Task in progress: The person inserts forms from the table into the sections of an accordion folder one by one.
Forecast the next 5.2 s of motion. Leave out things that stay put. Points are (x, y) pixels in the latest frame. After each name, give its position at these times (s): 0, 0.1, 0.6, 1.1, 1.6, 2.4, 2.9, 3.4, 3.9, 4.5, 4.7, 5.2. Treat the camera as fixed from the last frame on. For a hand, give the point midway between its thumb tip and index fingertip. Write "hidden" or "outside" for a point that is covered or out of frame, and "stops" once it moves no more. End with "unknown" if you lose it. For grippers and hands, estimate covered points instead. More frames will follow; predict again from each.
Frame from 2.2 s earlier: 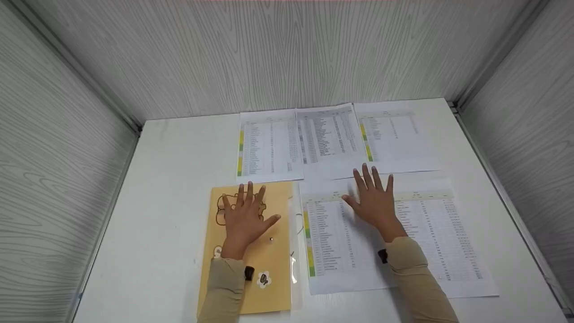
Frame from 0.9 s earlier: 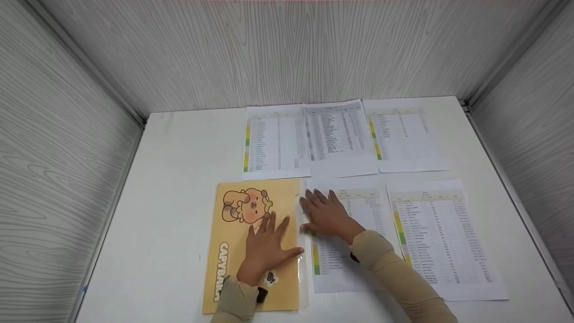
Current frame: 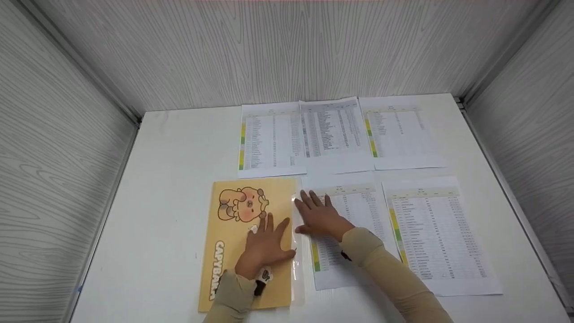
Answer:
left hand: (288, 230) (288, 230) (277, 225) (254, 223) (230, 220) (214, 217) (221, 218) stops

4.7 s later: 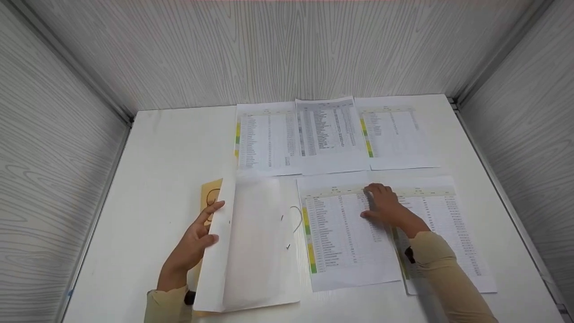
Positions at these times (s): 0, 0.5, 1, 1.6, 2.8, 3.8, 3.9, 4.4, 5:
yellow capybara accordion folder: (248, 242) (248, 243) (248, 243) (248, 243) (248, 241) (231, 240) stops
printed form with yellow-green stripe: (345, 230) (347, 229) (345, 229) (347, 228) (348, 220) (291, 228) (287, 228) (274, 228) (268, 230)
right hand: (359, 197) (359, 195) (362, 193) (361, 199) (372, 183) (313, 185) (309, 185) (289, 184) (284, 193)

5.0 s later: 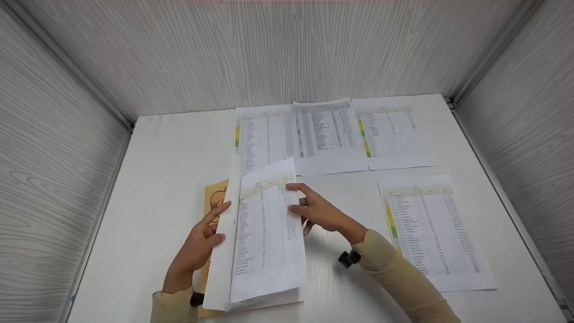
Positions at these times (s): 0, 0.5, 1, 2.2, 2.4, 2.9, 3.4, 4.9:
right hand: (283, 192) (297, 197) (284, 204) (292, 205) (282, 207) (272, 207) (279, 198) (267, 198)

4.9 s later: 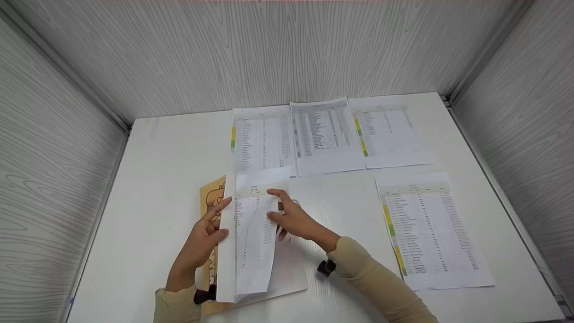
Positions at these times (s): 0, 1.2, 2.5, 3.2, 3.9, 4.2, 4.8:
printed form with yellow-green stripe: (253, 230) (258, 226) (264, 228) stops
right hand: (263, 198) (270, 192) (276, 193) stops

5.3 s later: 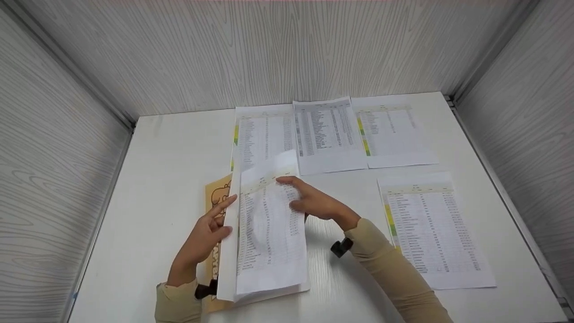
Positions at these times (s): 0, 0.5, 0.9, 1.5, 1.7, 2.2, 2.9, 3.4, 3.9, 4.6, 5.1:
printed form with yellow-green stripe: (270, 223) (269, 223) (270, 223) (272, 222) (270, 222) (262, 221) stops
right hand: (279, 189) (279, 188) (281, 183) (284, 184) (281, 185) (271, 184) (273, 187) (277, 187) (266, 191) (271, 190) (271, 190)

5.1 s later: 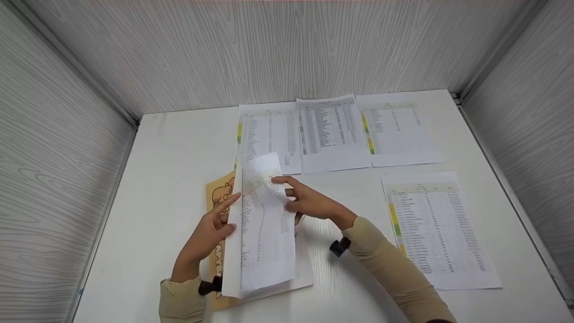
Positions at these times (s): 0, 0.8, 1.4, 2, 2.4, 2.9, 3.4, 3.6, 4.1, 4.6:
right hand: (274, 189) (272, 188) (276, 198) (281, 201) (271, 204) (272, 201) (264, 206) (265, 207) (265, 209) (289, 201)

